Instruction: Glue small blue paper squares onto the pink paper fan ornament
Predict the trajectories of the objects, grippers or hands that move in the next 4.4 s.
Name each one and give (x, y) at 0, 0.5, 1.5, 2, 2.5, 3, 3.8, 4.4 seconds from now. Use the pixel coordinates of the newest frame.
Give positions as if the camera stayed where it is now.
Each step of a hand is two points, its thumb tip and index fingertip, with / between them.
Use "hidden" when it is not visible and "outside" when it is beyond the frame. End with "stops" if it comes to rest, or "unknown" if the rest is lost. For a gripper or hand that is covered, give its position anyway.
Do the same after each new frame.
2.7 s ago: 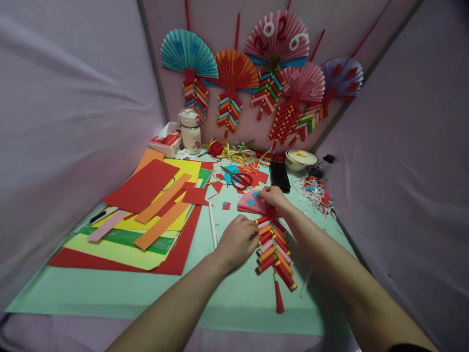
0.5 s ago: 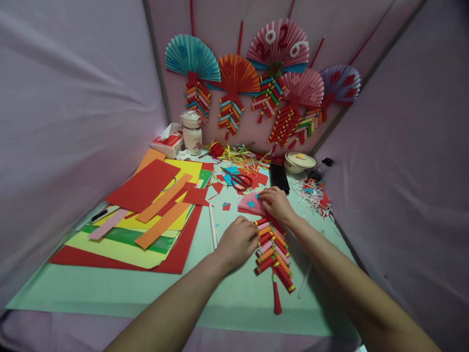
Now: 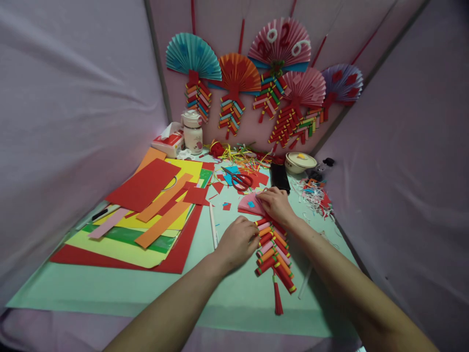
small blue paper square: hidden hidden (245, 248) (245, 248) (245, 246) (250, 239) (260, 227) hidden
left hand: (259, 236)/(263, 238) (260, 237)/(263, 239) (247, 221)/(255, 215) (233, 214)/(236, 214) (232, 217)/(238, 215) (259, 230)/(260, 226) (258, 233)/(260, 231) (261, 221)/(253, 214)
right hand: (260, 199)/(255, 198) (260, 198)/(255, 198) (273, 198)/(263, 195) (264, 238)/(259, 242) (248, 241)/(242, 244) (269, 225)/(268, 232) (263, 227)/(262, 233) (333, 268)/(341, 258)

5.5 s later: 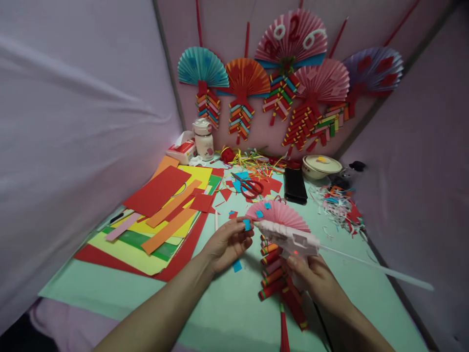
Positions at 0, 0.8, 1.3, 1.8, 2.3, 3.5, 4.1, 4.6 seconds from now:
pale pink hot glue gun: (293, 242) (296, 248) (295, 247) (292, 250) (301, 256) (340, 302) stops
small blue paper square: (247, 225) (251, 231) (250, 230) (250, 229) (246, 225) (245, 226) (248, 221) (259, 216)
right hand: (285, 254)/(276, 264) (288, 262)/(278, 262) (287, 260)/(284, 275) (286, 262)/(276, 262) (295, 270)/(288, 275) (247, 229)/(253, 232) (257, 222)/(257, 228) (264, 219)/(265, 225)

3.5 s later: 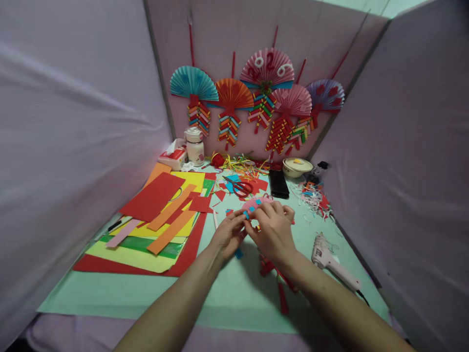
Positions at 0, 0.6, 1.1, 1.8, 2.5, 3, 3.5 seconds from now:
small blue paper square: (246, 214) (248, 211) (256, 206) hidden hidden hidden hidden
left hand: (246, 216)/(243, 211) (245, 214)/(242, 210) (247, 216)/(245, 210) (247, 216)/(245, 218) (245, 216)/(244, 219) (245, 216)/(246, 220) (265, 249)/(269, 237)
right hand: (248, 217)/(252, 220) (254, 213)/(255, 217) (259, 209)/(260, 215) (270, 196)/(273, 197) stops

